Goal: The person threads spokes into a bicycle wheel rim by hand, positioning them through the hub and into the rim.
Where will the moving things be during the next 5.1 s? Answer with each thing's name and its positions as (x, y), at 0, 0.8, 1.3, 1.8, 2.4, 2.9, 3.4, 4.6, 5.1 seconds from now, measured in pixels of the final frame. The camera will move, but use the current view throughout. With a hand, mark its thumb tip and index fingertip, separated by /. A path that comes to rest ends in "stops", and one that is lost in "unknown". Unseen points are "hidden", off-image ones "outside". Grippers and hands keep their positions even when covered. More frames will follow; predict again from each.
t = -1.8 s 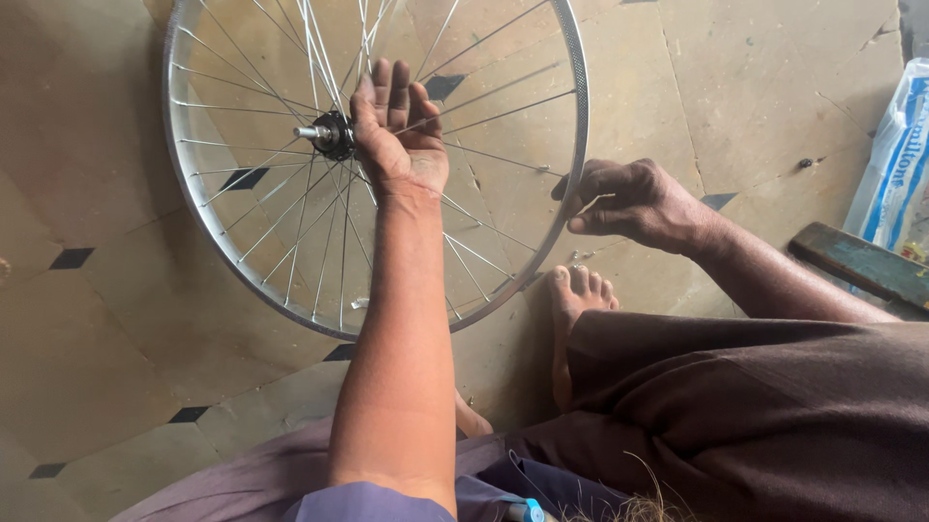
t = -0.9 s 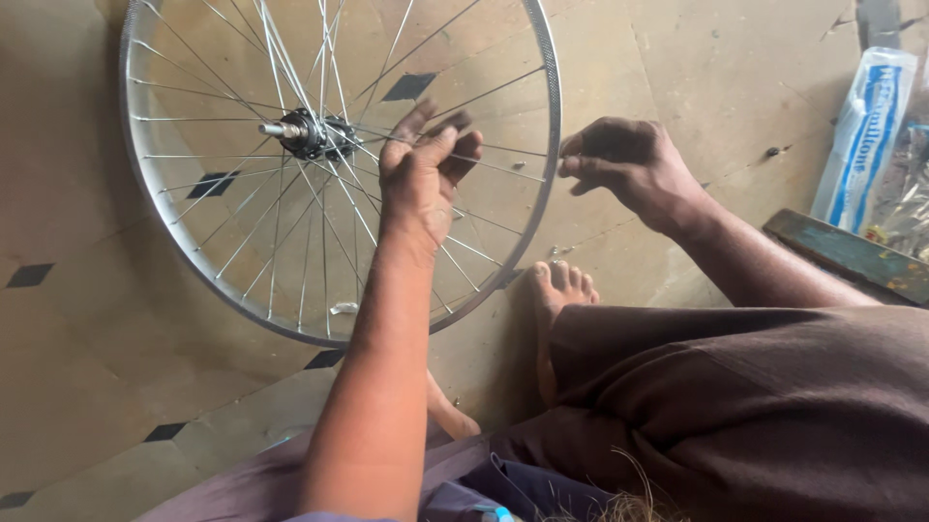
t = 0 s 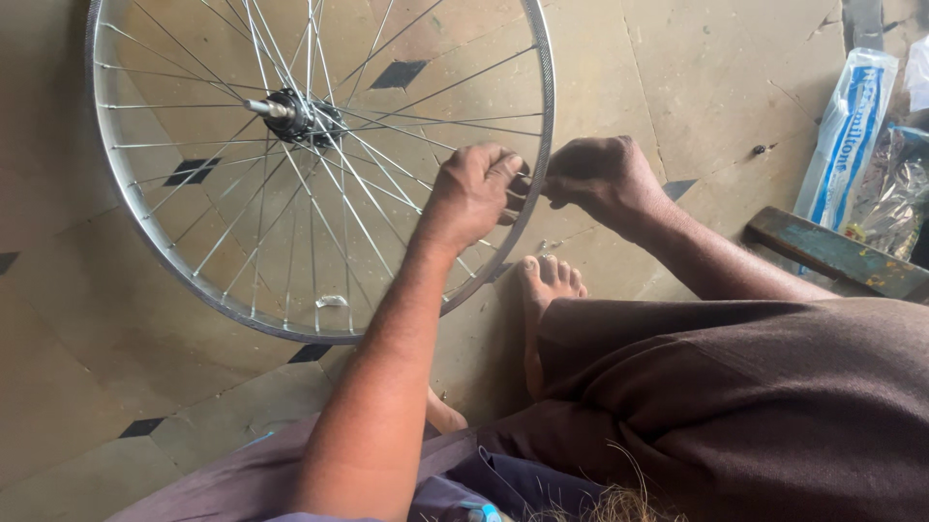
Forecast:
spoked bicycle wheel: (316, 122) (311, 133) (312, 135) (305, 137) (310, 133) (310, 131) (305, 139) (302, 143) (299, 148)
left hand: (519, 158)/(516, 169) (525, 160)/(527, 171) (531, 161)/(520, 162) (526, 162)/(515, 160) (523, 175)/(514, 170) (434, 164)/(407, 163) (496, 144)/(490, 118) (516, 152)/(526, 139) (517, 151)/(526, 141)
right hand: (546, 185)/(548, 178) (541, 179)/(553, 144) (550, 183)/(552, 165) (566, 199)/(560, 185) (557, 240)/(553, 244) (553, 143)/(555, 136) (544, 159)/(546, 155) (546, 155)/(547, 144) (543, 149)/(555, 110)

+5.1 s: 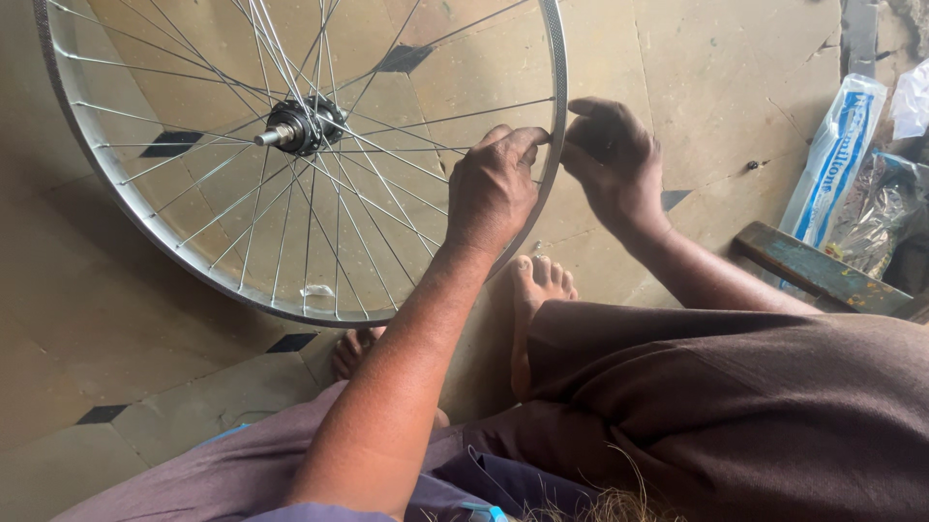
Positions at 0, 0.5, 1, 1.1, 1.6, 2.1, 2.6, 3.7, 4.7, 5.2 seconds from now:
right hand: (558, 147)/(575, 110) (556, 144)/(567, 117) (568, 149)/(576, 129) (561, 148)/(571, 128) (570, 152)/(573, 143) (566, 148)/(581, 123) (571, 150)/(578, 127) (565, 160)/(567, 140) stops

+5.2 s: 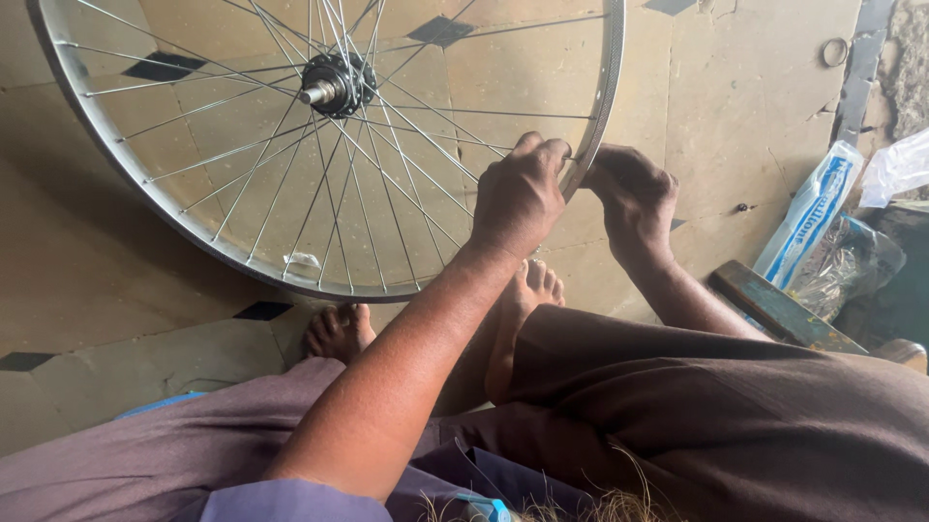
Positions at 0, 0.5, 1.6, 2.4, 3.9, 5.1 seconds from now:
spoked bicycle wheel: (335, 81) (332, 80) (411, 49) (377, 37) outside outside
left hand: (553, 170)/(563, 155) (550, 167)/(567, 146) (572, 132)/(585, 75) (538, 136)/(556, 54) (525, 157)/(517, 119) (451, 23)/outside
right hand: (586, 171)/(586, 157) (584, 171)/(587, 159) (568, 162)/(574, 137) (548, 164)/(553, 138) (534, 198)/(533, 195) (594, 126)/(584, 122)

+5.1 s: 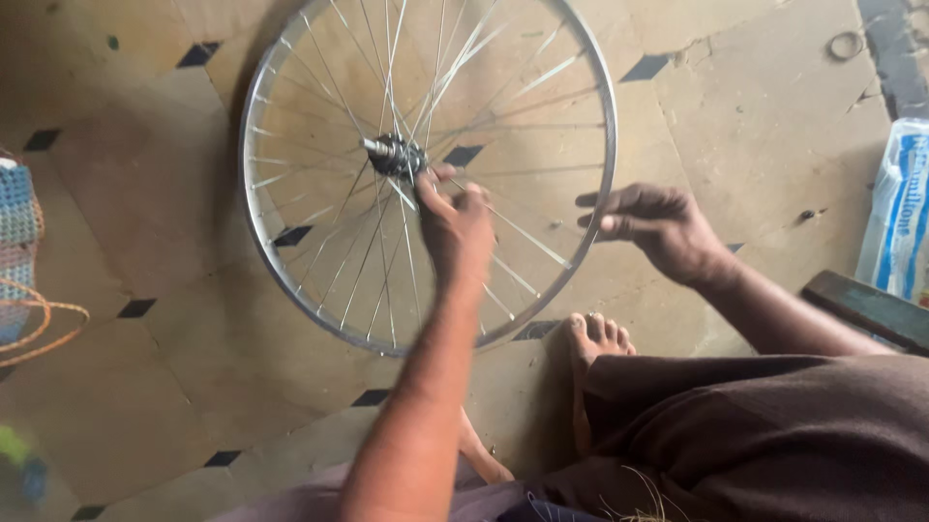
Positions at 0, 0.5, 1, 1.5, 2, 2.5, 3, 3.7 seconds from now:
spoked bicycle wheel: (421, 160) (414, 165) (404, 172) (403, 175) (399, 179) (397, 189) (402, 186) (396, 191)
left hand: (474, 186)/(449, 170) (435, 150)/(444, 149) (500, 203)/(488, 166) (487, 217)/(499, 174) (499, 227)/(505, 174) (508, 219)/(489, 165) (566, 214)/(544, 204) (580, 222)/(579, 225)
right hand: (606, 223)/(599, 220) (604, 226)/(596, 218) (599, 272)/(594, 264) (599, 250)/(597, 244) (600, 229)/(603, 226) (602, 240)/(602, 231) (609, 227)/(609, 222) (602, 234)/(601, 229)

